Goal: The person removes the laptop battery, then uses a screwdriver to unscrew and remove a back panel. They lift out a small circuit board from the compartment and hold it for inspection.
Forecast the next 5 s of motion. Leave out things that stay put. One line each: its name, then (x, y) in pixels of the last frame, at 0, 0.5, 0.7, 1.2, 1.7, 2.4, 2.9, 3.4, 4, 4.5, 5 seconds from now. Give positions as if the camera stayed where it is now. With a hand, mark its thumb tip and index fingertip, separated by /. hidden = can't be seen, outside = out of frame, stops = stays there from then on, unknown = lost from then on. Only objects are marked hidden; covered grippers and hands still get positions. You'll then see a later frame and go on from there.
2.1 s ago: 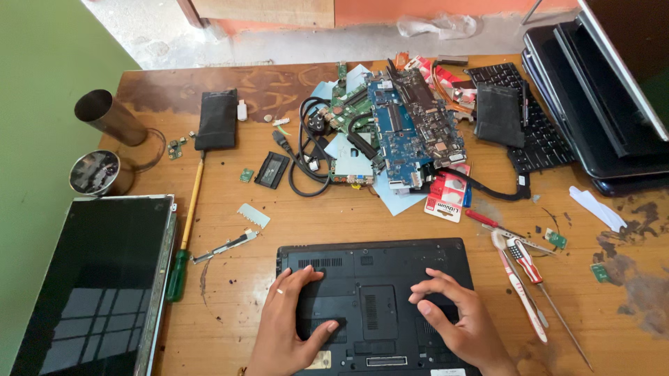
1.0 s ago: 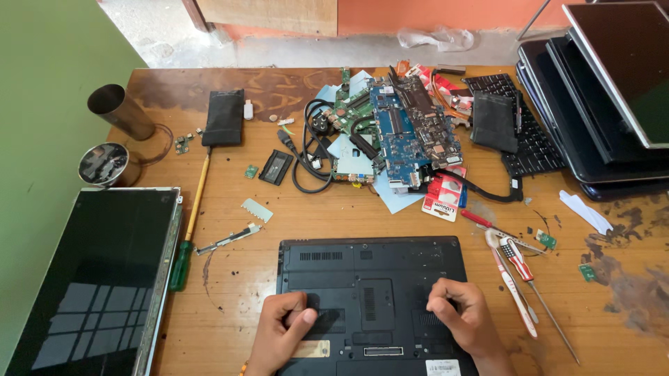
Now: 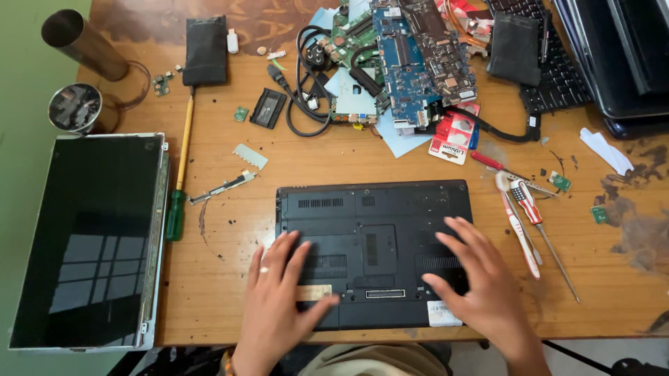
left hand: (337, 302)/(305, 242) (334, 328)/(288, 251) (353, 312)/(327, 247) (370, 289)/(358, 240) (374, 318)/(381, 271) (358, 307)/(364, 274) (360, 312)/(347, 266) (358, 323)/(344, 270) (384, 325)/(366, 262) (380, 321)/(358, 260) (320, 284)/(277, 248)
right hand: (427, 277)/(442, 235) (429, 293)/(449, 249) (405, 289)/(413, 239) (388, 273)/(387, 249) (412, 305)/(413, 253) (403, 330)/(400, 295) (412, 313)/(400, 301) (406, 321)/(406, 306) (450, 313)/(467, 275) (426, 318)/(440, 267) (430, 281)/(463, 226)

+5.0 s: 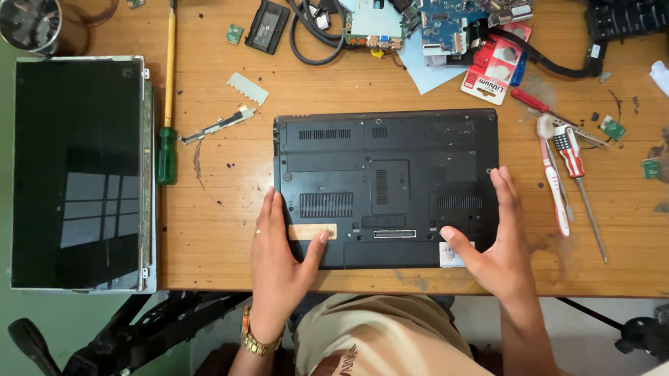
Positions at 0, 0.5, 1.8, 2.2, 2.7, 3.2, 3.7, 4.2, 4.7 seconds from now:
long black laptop battery: (418, 255) (418, 255) (429, 264) (428, 265) (424, 268) (426, 267) (424, 275) (426, 307) (327, 191)
left hand: (323, 232)/(273, 191) (320, 221)/(272, 182) (399, 276)/(415, 256) (377, 274)/(387, 244) (381, 272)/(395, 255) (403, 276)/(409, 248) (402, 281)/(410, 250) (399, 313)/(414, 279) (331, 207)/(344, 189)
right hand: (446, 231)/(497, 171) (453, 230)/(503, 169) (458, 227)/(511, 170) (459, 229)/(508, 173) (463, 229)/(512, 172) (463, 229)/(506, 174) (461, 228)/(503, 172) (462, 225)/(502, 169) (456, 222)/(497, 171)

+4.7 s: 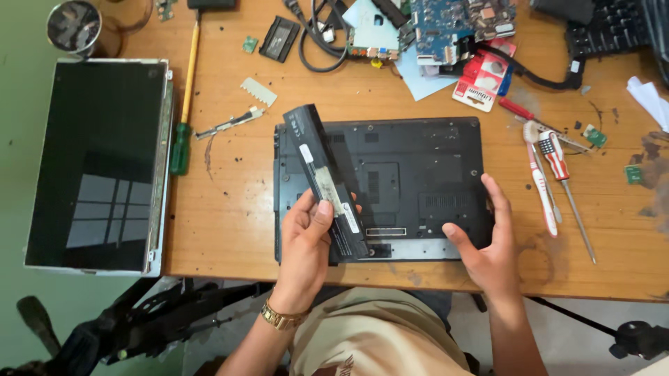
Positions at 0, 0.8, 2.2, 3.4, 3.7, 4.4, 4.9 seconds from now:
long black laptop battery: (325, 183) (388, 192) (375, 183) (383, 182) (417, 175) (395, 185) (388, 184)
left hand: (329, 201)/(342, 187) (349, 188)/(351, 174) (410, 235)/(398, 218) (417, 234)/(405, 213) (400, 221)/(394, 191) (334, 210)/(322, 169) (330, 208)/(315, 166)
right hand: (446, 225)/(485, 178) (440, 213)/(443, 188) (406, 218)/(399, 176) (408, 216)/(404, 175) (409, 224)/(418, 164) (477, 196)/(467, 156) (471, 190)/(460, 160)

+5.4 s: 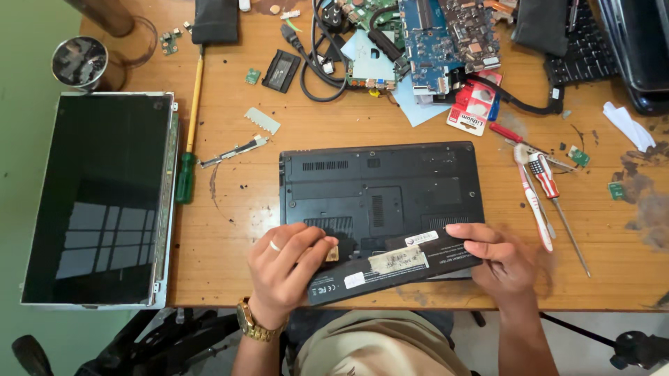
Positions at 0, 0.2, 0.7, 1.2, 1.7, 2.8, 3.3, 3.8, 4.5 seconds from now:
long black laptop battery: (392, 266) (393, 248) (391, 231) (421, 260) (424, 264) (428, 237) (426, 238) (417, 233) (245, 258)
left hand: (326, 249)/(323, 239) (325, 244)/(323, 230) (322, 249)/(329, 225) (399, 273)/(406, 264) (433, 251)/(403, 238) (382, 250)/(372, 232) (382, 253)/(373, 233) (381, 253)/(368, 224) (254, 246)/(219, 216)
right hand: (467, 238)/(473, 243) (457, 244)/(466, 227) (459, 231)/(468, 201) (440, 202)/(426, 174) (449, 233)/(424, 180) (430, 241)/(414, 207) (429, 241)/(413, 209) (423, 231)/(413, 201) (358, 336)/(328, 292)

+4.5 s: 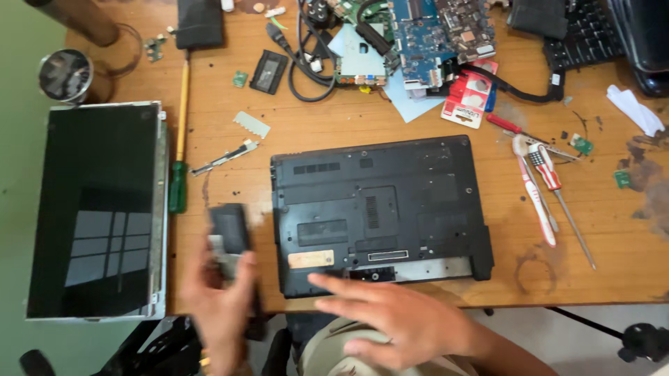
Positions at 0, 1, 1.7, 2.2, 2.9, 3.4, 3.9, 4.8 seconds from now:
long black laptop battery: (237, 266) (205, 242) (209, 251) stops
stars-and-stripes screwdriver: (549, 175) (549, 175) (549, 175) (549, 175) (549, 175) (539, 181) (563, 180) (622, 179)
left hand: (247, 253)/(209, 224) (217, 227)/(184, 217) (395, 294)/(396, 245) (371, 292)/(366, 241) (334, 291)/(278, 230) stops
right hand: (354, 346)/(322, 301) (468, 243)/(478, 215) (435, 239)/(451, 199) (438, 237)/(452, 198) (526, 213)/(525, 203) (544, 200)/(558, 190) (643, 206)/(632, 201) (591, 205)/(602, 208)

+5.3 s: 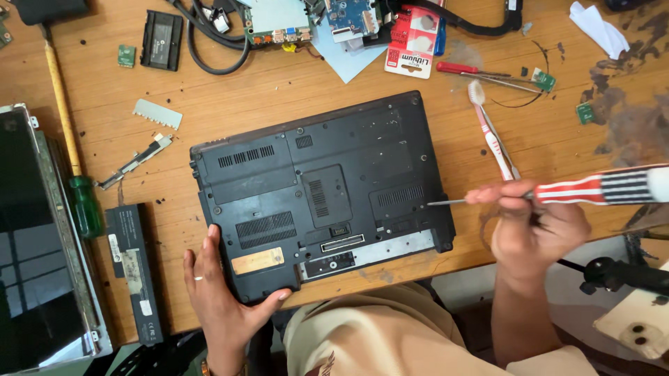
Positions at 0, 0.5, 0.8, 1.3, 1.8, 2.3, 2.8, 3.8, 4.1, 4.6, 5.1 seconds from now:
stars-and-stripes screwdriver: (580, 191) (519, 231) (517, 222) (412, 177) (366, 190) (368, 184) (373, 163) (377, 174) (395, 207) (366, 199) (360, 181)
left hand: (288, 288)/(205, 237) (287, 288)/(204, 238) (285, 288)/(200, 236) (282, 288)/(201, 239) (269, 267)/(216, 227) (346, 204)/(346, 190) (356, 205)/(348, 175) (347, 202)/(344, 193) (346, 210)/(342, 202) (355, 207)/(333, 206) (354, 216)/(351, 204)
right hand: (514, 187)/(507, 190) (465, 216)/(468, 207) (460, 212)/(474, 203) (381, 179)/(377, 175) (362, 185)/(346, 182) (351, 189)/(344, 185) (345, 184)/(352, 166) (359, 187)/(362, 174) (355, 202)/(370, 186) (349, 206)/(368, 182) (350, 260)/(386, 218)

